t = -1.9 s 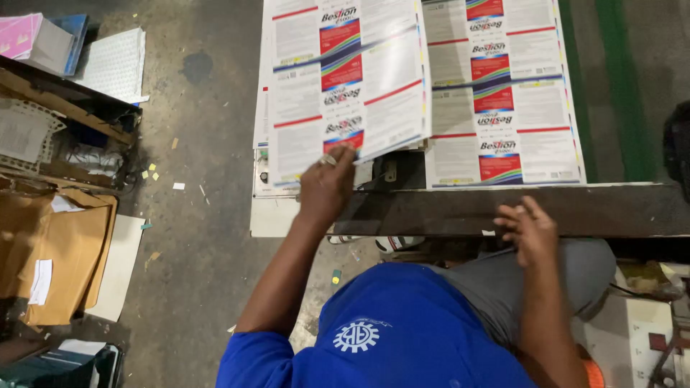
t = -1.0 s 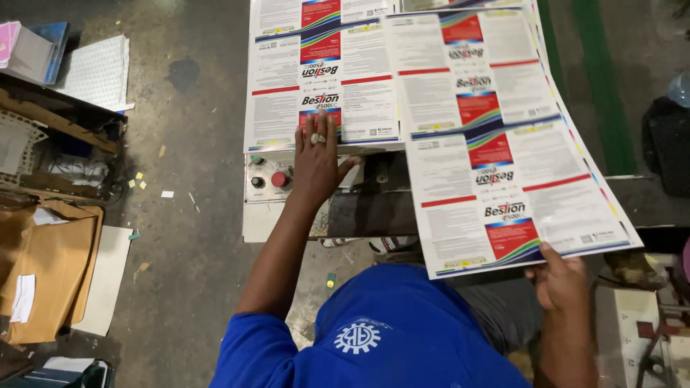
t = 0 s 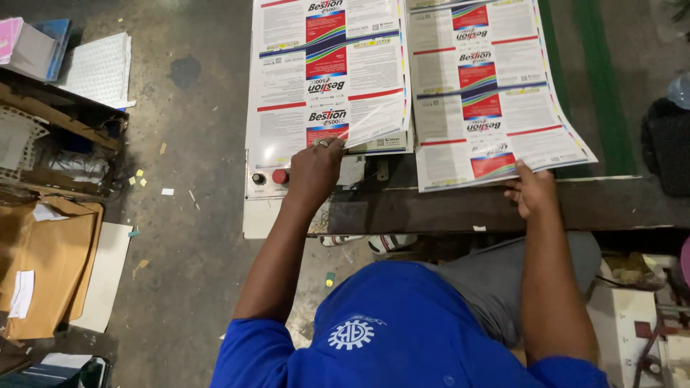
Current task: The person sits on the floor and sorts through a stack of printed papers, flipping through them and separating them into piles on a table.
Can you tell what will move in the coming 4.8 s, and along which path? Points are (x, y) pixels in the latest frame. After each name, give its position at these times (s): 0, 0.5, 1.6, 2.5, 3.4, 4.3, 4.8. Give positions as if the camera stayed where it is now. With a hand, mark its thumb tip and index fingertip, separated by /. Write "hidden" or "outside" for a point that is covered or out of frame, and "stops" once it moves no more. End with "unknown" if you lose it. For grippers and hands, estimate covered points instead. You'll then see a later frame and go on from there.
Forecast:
printed Bestion sheet: (482, 92) (486, 32) (486, 32) hidden hidden hidden hidden
printed Bestion sheet: (327, 45) (372, 87) (495, 144) (523, 51) hidden hidden hidden
printed Bestion sheet: hidden (273, 78) (334, 52) (390, 94) (513, 137) (458, 52) (458, 52)
printed Bestion sheet: hidden hidden hidden (284, 69) (259, 117) (298, 45) (409, 71)
left hand: (340, 151)/(338, 148) (423, 210)/(422, 188) (341, 155)/(339, 142) (430, 217)/(431, 191) (323, 111)/(315, 100) (287, 117)/(291, 106) (422, 191)/(424, 168)
right hand: (519, 163)/(519, 159) (449, 217)/(443, 200) (540, 241)/(542, 234) (446, 222)/(441, 204) (584, 238)/(579, 229) (485, 153)/(478, 152) (447, 167)/(443, 160)

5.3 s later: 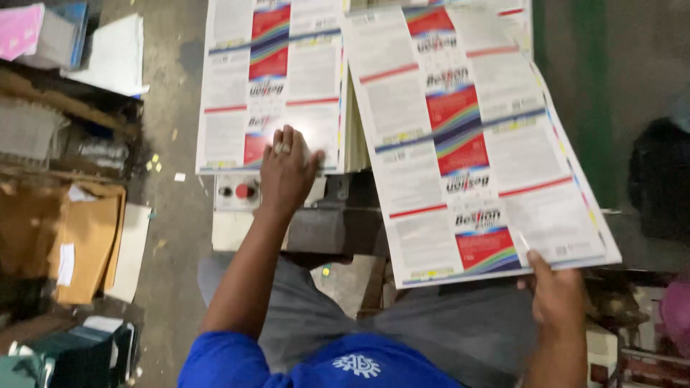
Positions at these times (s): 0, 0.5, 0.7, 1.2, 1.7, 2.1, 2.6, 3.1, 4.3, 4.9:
printed Bestion sheet: (461, 131) (444, 142) (435, 128) (427, 64) (376, 120) (376, 120) (376, 120) hidden hidden hidden
printed Bestion sheet: (272, 48) (272, 68) (263, 61) (257, 60) (315, 108) (404, 109) (454, 120) (451, 66) (416, 61) hidden
printed Bestion sheet: hidden hidden hidden hidden outside outside (160, 183) (167, 204) (413, 241) (437, 146)
printed Bestion sheet: hidden hidden hidden hidden hidden hidden hidden hidden (253, 88) (261, 71)
left hand: (320, 149)/(294, 125) (307, 167)/(293, 127) (305, 179)/(290, 141) (285, 165)/(286, 151) (368, 228)/(370, 206) (326, 193)/(326, 174) (302, 160)/(291, 137) (288, 166)/(287, 162) (312, 169)/(285, 134) (301, 163)/(293, 155)
right hand: (531, 252)/(536, 242) (508, 218)/(508, 211) (502, 192)/(502, 184) (486, 114)/(483, 111) (390, 219)/(386, 199) (485, 219)/(489, 206) (521, 210)/(523, 199) (522, 143)/(513, 140) (515, 262)/(511, 251) (500, 168)/(497, 165)

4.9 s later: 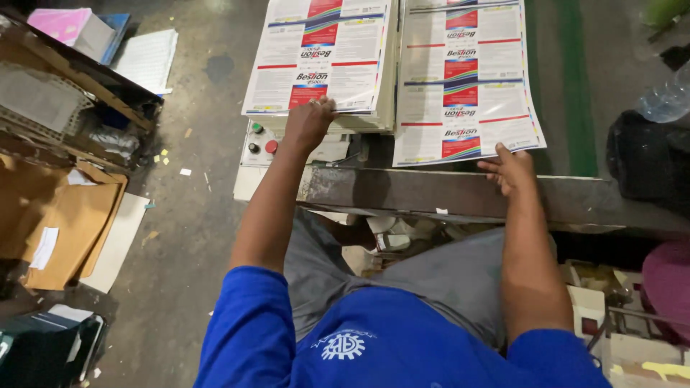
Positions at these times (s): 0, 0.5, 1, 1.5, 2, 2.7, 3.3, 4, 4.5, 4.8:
printed Bestion sheet: (463, 83) (523, 52) (523, 52) (523, 52) hidden hidden hidden hidden hidden hidden
printed Bestion sheet: (320, 27) (371, 59) (427, 114) (461, 96) (431, 57) outside outside hidden hidden hidden
printed Bestion sheet: hidden (316, 63) (316, 63) (316, 63) outside outside (383, 48) (370, 14) outside outside
printed Bestion sheet: hidden hidden hidden hidden hidden (215, 11) (215, 11) outside (299, 7) (361, 32)
left hand: (335, 115)/(328, 108) (392, 157)/(398, 137) (365, 175)/(365, 157) (327, 141)/(322, 136) (322, 94)/(306, 65) (361, 133)/(358, 112) (318, 105)/(294, 70) (290, 84)/(290, 76) (376, 145)/(374, 126) (324, 95)/(312, 72)
right hand: (498, 148)/(495, 149) (428, 177)/(424, 162) (498, 205)/(496, 197) (514, 183)/(514, 177) (469, 137)/(468, 136) (381, 133)/(371, 132) (472, 184)/(472, 180) (462, 138)/(458, 140) (402, 151)/(395, 149) (462, 164)/(461, 159)

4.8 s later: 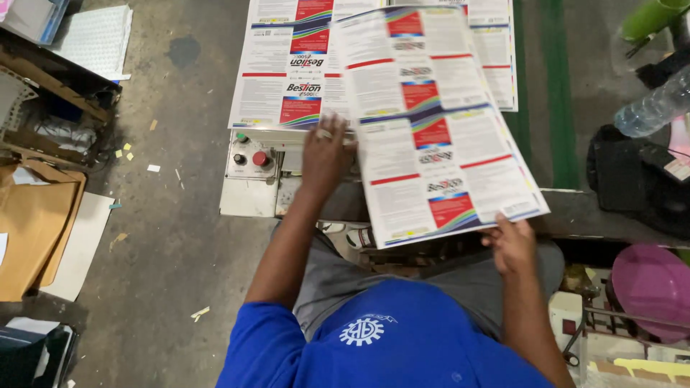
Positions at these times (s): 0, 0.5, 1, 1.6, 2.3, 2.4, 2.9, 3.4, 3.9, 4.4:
printed Bestion sheet: (428, 116) (467, 146) (458, 104) (491, 40) (491, 40) (491, 40) hidden hidden hidden hidden
printed Bestion sheet: (293, 43) (327, 34) (366, 38) (398, 89) (477, 150) (471, 152) (461, 115) (499, 57) stops
printed Bestion sheet: hidden hidden hidden (269, 52) (317, 43) (320, 46) (334, 57) (378, 83) (444, 118) (471, 151)
printed Bestion sheet: hidden hidden hidden hidden hidden hidden hidden (263, 65) (263, 65) (321, 51)
left hand: (356, 145)/(345, 123) (326, 139)/(327, 126) (348, 161)/(348, 147) (427, 208)/(427, 189) (324, 138)/(320, 121) (321, 132)/(322, 122) (342, 158)/(341, 148) (413, 204)/(415, 182) (344, 135)/(325, 106) (326, 137)/(325, 127)
right hand: (498, 215)/(495, 207) (517, 241)/(514, 237) (495, 190)/(492, 184) (457, 202)/(450, 196) (522, 249)/(518, 244) (517, 251)/(513, 247) (491, 200)/(488, 197) (437, 217)/(430, 205) (506, 227)/(503, 219) (517, 253)/(514, 248)

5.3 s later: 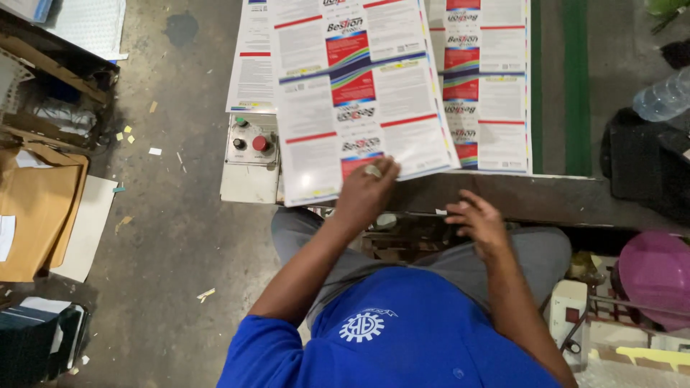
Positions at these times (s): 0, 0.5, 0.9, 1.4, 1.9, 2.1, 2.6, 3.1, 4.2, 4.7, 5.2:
printed Bestion sheet: (351, 71) (420, 106) (473, 143) (470, 139) (474, 76) (474, 76) (474, 76) (474, 76) hidden hidden hidden
printed Bestion sheet: (251, 54) (251, 54) (315, 28) (339, 42) (321, 49) (353, 73) (425, 106) (471, 154) (498, 53) stops
printed Bestion sheet: hidden hidden hidden hidden hidden (265, 50) (265, 50) (286, 30) (367, 87) (452, 123) (471, 149)
printed Bestion sheet: hidden hidden hidden hidden hidden hidden hidden hidden (258, 54) (258, 54) (320, 35)
left hand: (392, 181)/(395, 165) (370, 139)/(355, 111) (331, 137)/(318, 112) (344, 144)/(343, 143) (355, 163)/(357, 146) (406, 194)/(407, 179) (356, 129)/(353, 108) (326, 126)/(325, 118) (425, 207)/(426, 186) (343, 128)/(318, 92) (324, 129)/(326, 122)
right hand: (465, 203)/(464, 191) (496, 206)/(493, 200) (524, 242)/(523, 237) (509, 235)/(508, 228) (493, 196)/(493, 189) (453, 206)/(451, 192) (499, 211)/(497, 204) (523, 249)/(525, 241) (446, 204)/(440, 195) (510, 230)/(511, 220) (516, 247)/(515, 240)

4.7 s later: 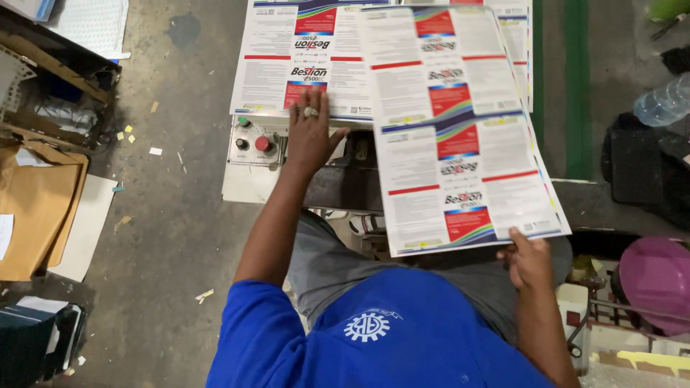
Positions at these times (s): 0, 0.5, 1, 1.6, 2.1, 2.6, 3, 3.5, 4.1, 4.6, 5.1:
printed Bestion sheet: (455, 122) (474, 149) (470, 109) (513, 37) (513, 37) (513, 37) hidden hidden hidden hidden hidden
printed Bestion sheet: (304, 32) (323, 34) (326, 34) (392, 88) (474, 135) (473, 149) (469, 112) (509, 53) (509, 53) (509, 53) hidden
printed Bestion sheet: hidden hidden hidden (274, 57) (322, 34) (329, 50) (334, 53) (383, 91) (469, 134) (476, 153) (469, 106)
printed Bestion sheet: hidden hidden hidden hidden hidden hidden hidden (268, 56) (268, 56) (327, 40) (336, 45)
left hand: (346, 127)/(321, 92) (326, 128)/(328, 122) (320, 130)/(323, 116) (428, 212)/(431, 188) (335, 146)/(332, 115) (337, 156)/(342, 143) (342, 162)/(347, 145) (426, 209)/(428, 182) (347, 141)/(329, 104) (331, 132)/(333, 126) (349, 152)/(350, 140)
right hand: (512, 230)/(513, 221) (518, 247)/(517, 241) (502, 192)/(499, 188) (452, 199)/(447, 188) (523, 239)/(527, 227) (517, 247)/(518, 240) (505, 199)/(505, 194) (449, 208)/(441, 202) (526, 242)/(524, 238) (521, 253)/(520, 246) (504, 196)/(501, 191)

